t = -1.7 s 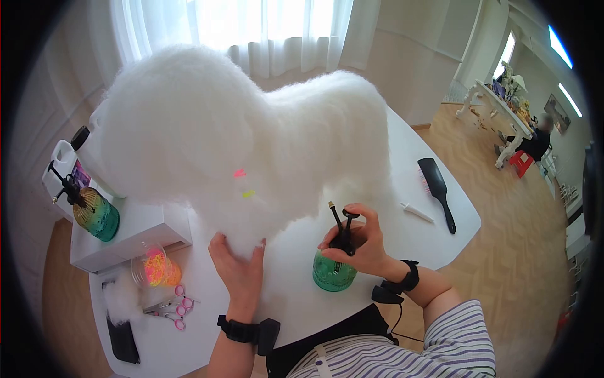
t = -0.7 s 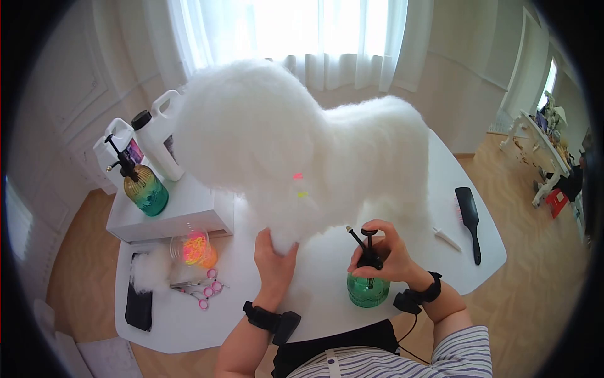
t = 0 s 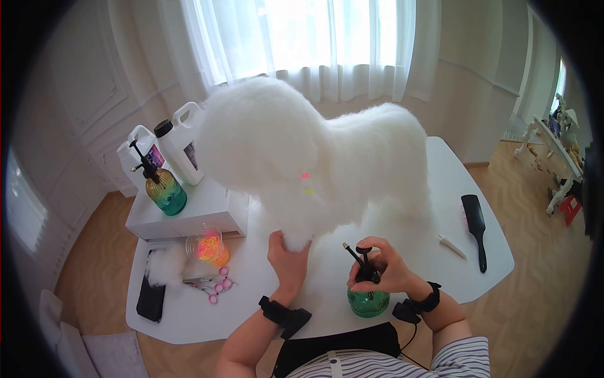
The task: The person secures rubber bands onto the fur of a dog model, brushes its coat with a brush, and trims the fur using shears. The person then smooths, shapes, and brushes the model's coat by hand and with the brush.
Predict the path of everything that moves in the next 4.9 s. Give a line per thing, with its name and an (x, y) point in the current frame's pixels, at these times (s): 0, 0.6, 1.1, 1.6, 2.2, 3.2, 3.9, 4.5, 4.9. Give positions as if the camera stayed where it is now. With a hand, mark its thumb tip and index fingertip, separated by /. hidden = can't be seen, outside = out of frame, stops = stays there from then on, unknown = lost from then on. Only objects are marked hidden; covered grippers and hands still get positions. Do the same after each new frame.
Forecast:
white fluffy dog model: (311, 159) (320, 163) (327, 167) (311, 179) (298, 183) (282, 176) (306, 179) (331, 177) (332, 180)
green glass spray bottle: (368, 291) (375, 285) (376, 290) (388, 291) (389, 293) (383, 294) (369, 292) (320, 307) (321, 305)
left hand: (305, 237)/(285, 237) (310, 233)/(286, 219) (294, 214)/(296, 201) (280, 225)/(284, 211) (286, 230)/(287, 214) (274, 235)/(269, 221) (304, 245)/(304, 237) (276, 234)/(286, 229) (279, 231)/(289, 228)
right hand: (354, 289)/(355, 247) (363, 282)/(370, 238) (360, 286)/(362, 242) (364, 290)/(364, 245) (364, 297)/(362, 251) (359, 296)/(356, 252) (350, 299)/(360, 260) (300, 316)/(302, 296) (312, 306)/(329, 298)

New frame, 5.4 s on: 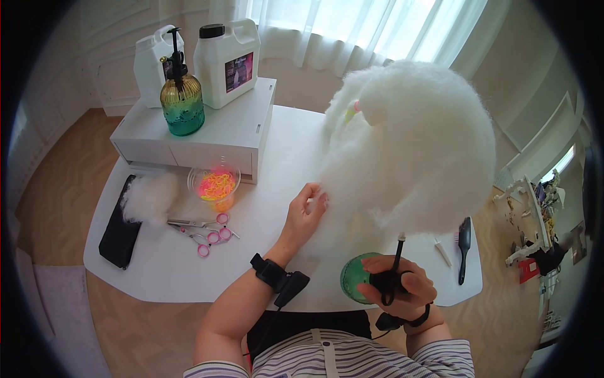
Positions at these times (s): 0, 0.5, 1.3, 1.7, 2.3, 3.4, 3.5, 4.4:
white fluffy dog model: (396, 156) (417, 162) stops
green glass spray bottle: (369, 280) (373, 280) (398, 277) (408, 280) (407, 275) (403, 275) stops
left hand: (326, 197)/(324, 193) (349, 225)/(345, 202) (356, 224)/(364, 221) (482, 250)/(483, 232) (407, 181)/(404, 171) (511, 169)/(521, 146) (476, 162)/(494, 150) (402, 214)/(407, 189)
right hand: (357, 288)/(380, 276) (356, 291)/(381, 282) (382, 277)/(407, 284) (392, 278)/(411, 281) (392, 282)/(401, 277) (388, 282)/(399, 278) (388, 282)/(399, 278) (382, 285)/(406, 287)

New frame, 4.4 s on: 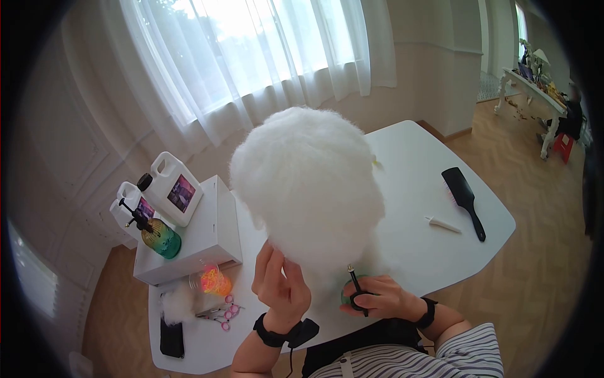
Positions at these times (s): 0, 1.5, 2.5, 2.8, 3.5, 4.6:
green glass spray bottle: (357, 293) (351, 301) (288, 306) (287, 311) (299, 316) (292, 305)
left hand: (291, 258)/(283, 238) (297, 264)/(303, 258) (281, 257)/(284, 254) (283, 258)/(286, 254) (291, 260)/(292, 256) (292, 260)/(292, 255)
right hand: (344, 308)/(366, 303) (337, 312)/(347, 307) (281, 309)/(288, 301) (277, 313)/(274, 302) (298, 313)/(296, 297) (289, 300)/(282, 277)

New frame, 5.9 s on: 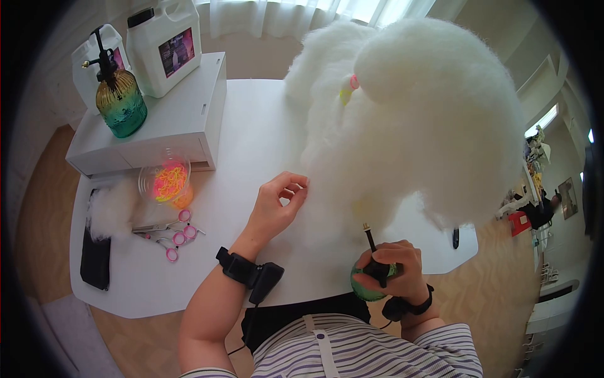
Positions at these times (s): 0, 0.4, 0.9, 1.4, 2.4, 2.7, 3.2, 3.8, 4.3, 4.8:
green glass spray bottle: (371, 279) (349, 273) (327, 253) (337, 254) (342, 246) (336, 241) (314, 225) (319, 235) (325, 159) (310, 143)
left hand: (302, 191)/(305, 187) (303, 191)/(306, 186) (307, 190)/(308, 182) (327, 212)/(322, 189) (339, 236)/(325, 196) (339, 225)/(348, 218) (281, 143)/(279, 129) (330, 203)/(288, 110) (326, 120)/(297, 47) (323, 113)/(314, 54)
right hand: (356, 278)/(369, 253) (329, 280)/(337, 253) (313, 258)/(346, 231) (312, 259)/(336, 238) (307, 246)/(395, 183) (300, 252)/(364, 186) (293, 273)/(328, 174) (312, 283)/(321, 168) (310, 267)/(348, 179) (313, 266)/(313, 203)

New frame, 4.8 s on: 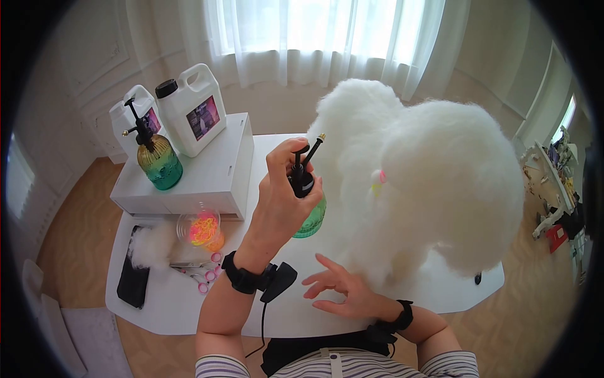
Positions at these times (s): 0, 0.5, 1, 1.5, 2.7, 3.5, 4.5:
green glass spray bottle: (304, 208) (299, 179) (299, 176) (298, 228) (296, 249) (340, 289) (409, 308)
left hand: (318, 179)/(298, 135) (311, 146)/(289, 105) (309, 143)/(288, 107) (311, 203)/(292, 158) (296, 230)/(278, 190) (332, 276)/(310, 241) (402, 339)/(416, 274)
right hand: (318, 305)/(317, 253) (316, 308)/(301, 278) (317, 305)/(305, 268) (317, 306)/(301, 285) (320, 326)/(305, 319) (348, 317)/(374, 261) (390, 333)/(435, 268)

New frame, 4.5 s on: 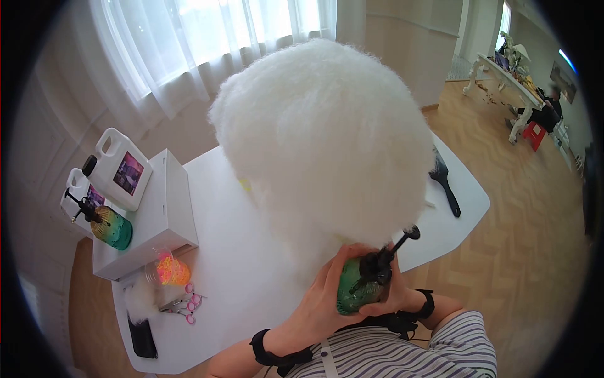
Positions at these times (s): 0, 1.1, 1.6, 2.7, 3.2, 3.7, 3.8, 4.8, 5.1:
green glass spray bottle: (361, 282) (353, 295) (287, 318) (212, 261) (206, 255) (208, 259) (210, 259) (246, 269) (195, 238)
left hand: (371, 314)/(350, 245) (365, 324)/(335, 258) (311, 342)/(267, 286) (249, 270)/(206, 231) (244, 271)/(196, 234) (246, 271)/(199, 238) (245, 273)/(200, 239) (273, 284)/(216, 237) (223, 245)/(166, 212)
right hand: (354, 312)/(376, 229) (347, 285)/(380, 232) (294, 317)/(292, 262) (206, 258)/(180, 219) (200, 250)/(183, 200) (202, 254)/(179, 220) (205, 255)/(180, 222) (267, 293)/(244, 238) (343, 258)/(342, 258)

